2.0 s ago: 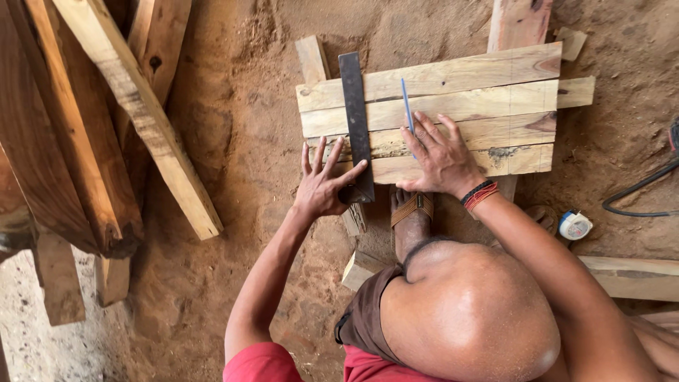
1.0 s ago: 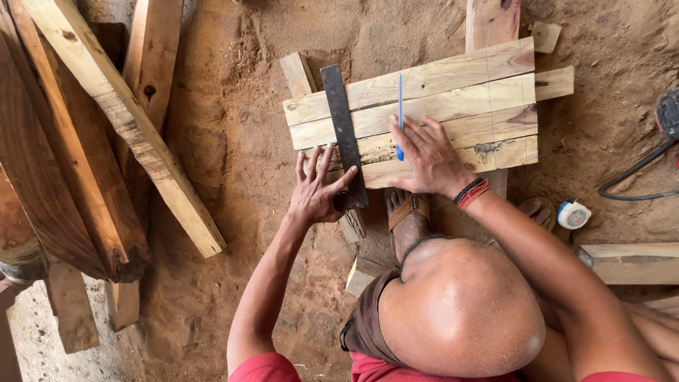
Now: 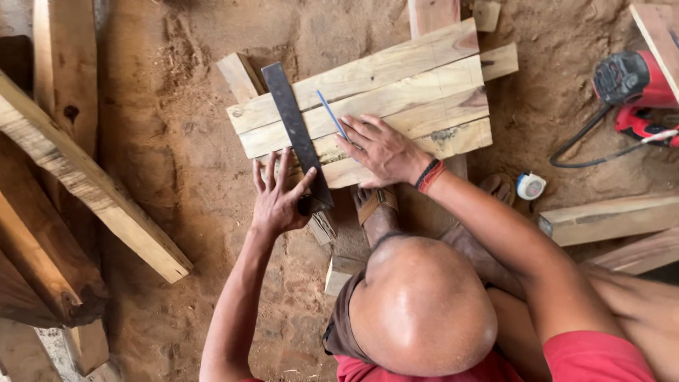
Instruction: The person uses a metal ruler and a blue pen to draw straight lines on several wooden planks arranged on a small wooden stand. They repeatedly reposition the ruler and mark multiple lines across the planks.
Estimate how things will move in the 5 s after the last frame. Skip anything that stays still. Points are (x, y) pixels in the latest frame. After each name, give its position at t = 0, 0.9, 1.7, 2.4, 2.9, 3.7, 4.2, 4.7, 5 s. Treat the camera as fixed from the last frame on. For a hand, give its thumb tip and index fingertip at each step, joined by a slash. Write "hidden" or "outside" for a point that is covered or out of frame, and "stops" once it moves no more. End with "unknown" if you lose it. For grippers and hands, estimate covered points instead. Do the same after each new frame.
black metal try square ruler: (297, 138) (291, 140) (288, 144) (215, 161) (284, 163) (281, 150) (280, 144) (274, 143) (267, 144)
blue pen: (334, 119) (357, 103) (357, 106) (362, 107) (357, 107) (349, 112) (354, 109) (349, 106) (353, 103)
left hand: (314, 213)/(316, 170) (308, 214)/(310, 169) (310, 221)/(308, 170) (186, 190)/(196, 193) (216, 130)/(215, 112) (245, 99)/(235, 74) (249, 88)/(227, 66) (245, 86)/(222, 62) (244, 82)/(216, 61)
right hand: (363, 190)/(339, 135) (394, 178)/(362, 120) (387, 178)/(361, 122) (390, 184)/(362, 121) (390, 178)/(358, 122) (384, 184)/(359, 126) (386, 183)/(359, 120) stops

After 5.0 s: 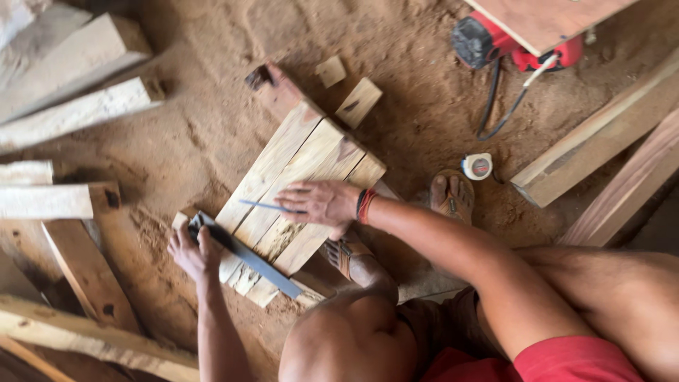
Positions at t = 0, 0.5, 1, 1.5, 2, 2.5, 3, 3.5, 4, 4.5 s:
black metal try square ruler: (247, 256) (230, 312) (242, 339) (233, 335) (230, 332) (233, 334) (233, 334) (233, 319) (246, 340) (276, 338)
blue pen: (269, 207) (275, 201) (278, 204) (274, 198) (276, 197) (274, 198) (278, 199) (279, 199) (277, 204) (392, 121)
left hand: (204, 228)/(185, 222) (173, 266)/(172, 286) (198, 284)/(199, 293) (191, 275)/(189, 283) (189, 274)/(188, 290) (188, 281)/(192, 294) (186, 283)/(184, 291) (194, 284)/(193, 300) (210, 333)/(215, 349) (269, 329)/(264, 319)
right hand: (336, 244)/(283, 212) (315, 218)/(289, 201) (336, 236)/(284, 208) (342, 231)/(287, 201) (341, 235)/(287, 201) (339, 235)/(288, 203) (342, 233)/(290, 203) (341, 242)/(292, 202) (338, 240)/(289, 209) (374, 135)/(381, 116)

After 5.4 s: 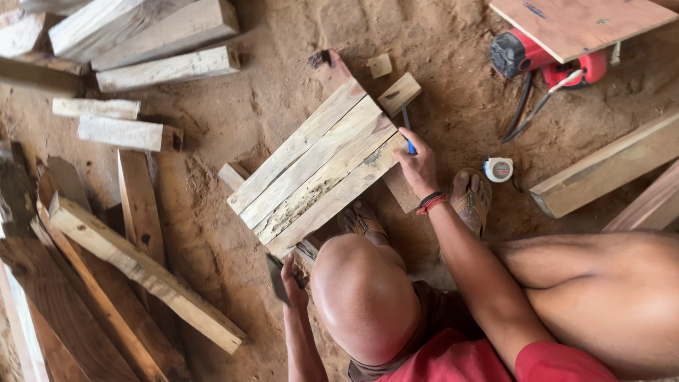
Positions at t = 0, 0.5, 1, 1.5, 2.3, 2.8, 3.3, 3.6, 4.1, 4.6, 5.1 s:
black metal try square ruler: (278, 279) (290, 280) (293, 284) (293, 284) (291, 283) (292, 284) (296, 283) (298, 283) (300, 285) (300, 267) (241, 232)
blue pen: (408, 132) (409, 129) (408, 127) (412, 125) (411, 125) (411, 124) (413, 122) (413, 120) (415, 118) (415, 118) (406, 114)
left hand: (291, 254)/(289, 267) (294, 255)/(282, 249) (295, 256)/(280, 250) (295, 256)/(276, 251) (295, 257)/(276, 253) (295, 255)/(276, 251) (296, 254)/(279, 247) (299, 252)/(280, 247) (300, 253)/(281, 249) (298, 253)/(284, 244) (248, 275)/(245, 279)
right hand: (394, 151)/(400, 129) (396, 149)/(401, 127) (395, 149)/(401, 126) (398, 148)/(403, 126) (397, 148)/(403, 124) (397, 147)/(404, 123) (399, 145)/(404, 122) (400, 145)/(406, 121) (402, 143)/(408, 119) (401, 142)/(408, 118) (381, 148)/(394, 115)

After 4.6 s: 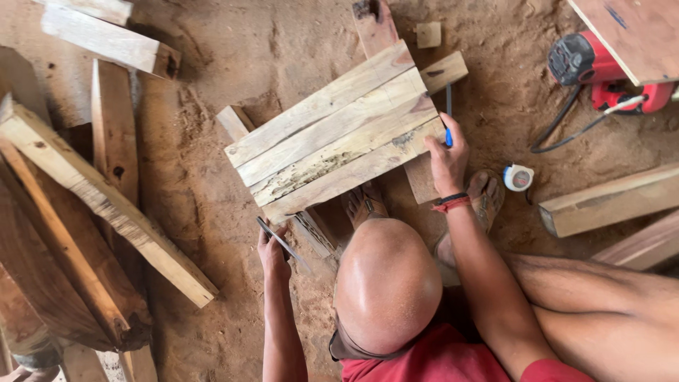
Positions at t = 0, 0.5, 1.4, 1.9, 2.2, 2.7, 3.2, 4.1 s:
black metal try square ruler: (283, 244) (229, 197) (282, 176) stops
blue pen: (449, 116) (446, 109) (326, 153) (329, 155) stops
left hand: (285, 229)/(269, 216) (231, 246)/(226, 250) (300, 241)/(308, 213) (303, 235)/(301, 202) (303, 235)/(303, 202) (307, 235)/(304, 202) stops
right hand: (428, 138)/(440, 114) (408, 139)/(432, 107) (346, 201)/(322, 164) stops

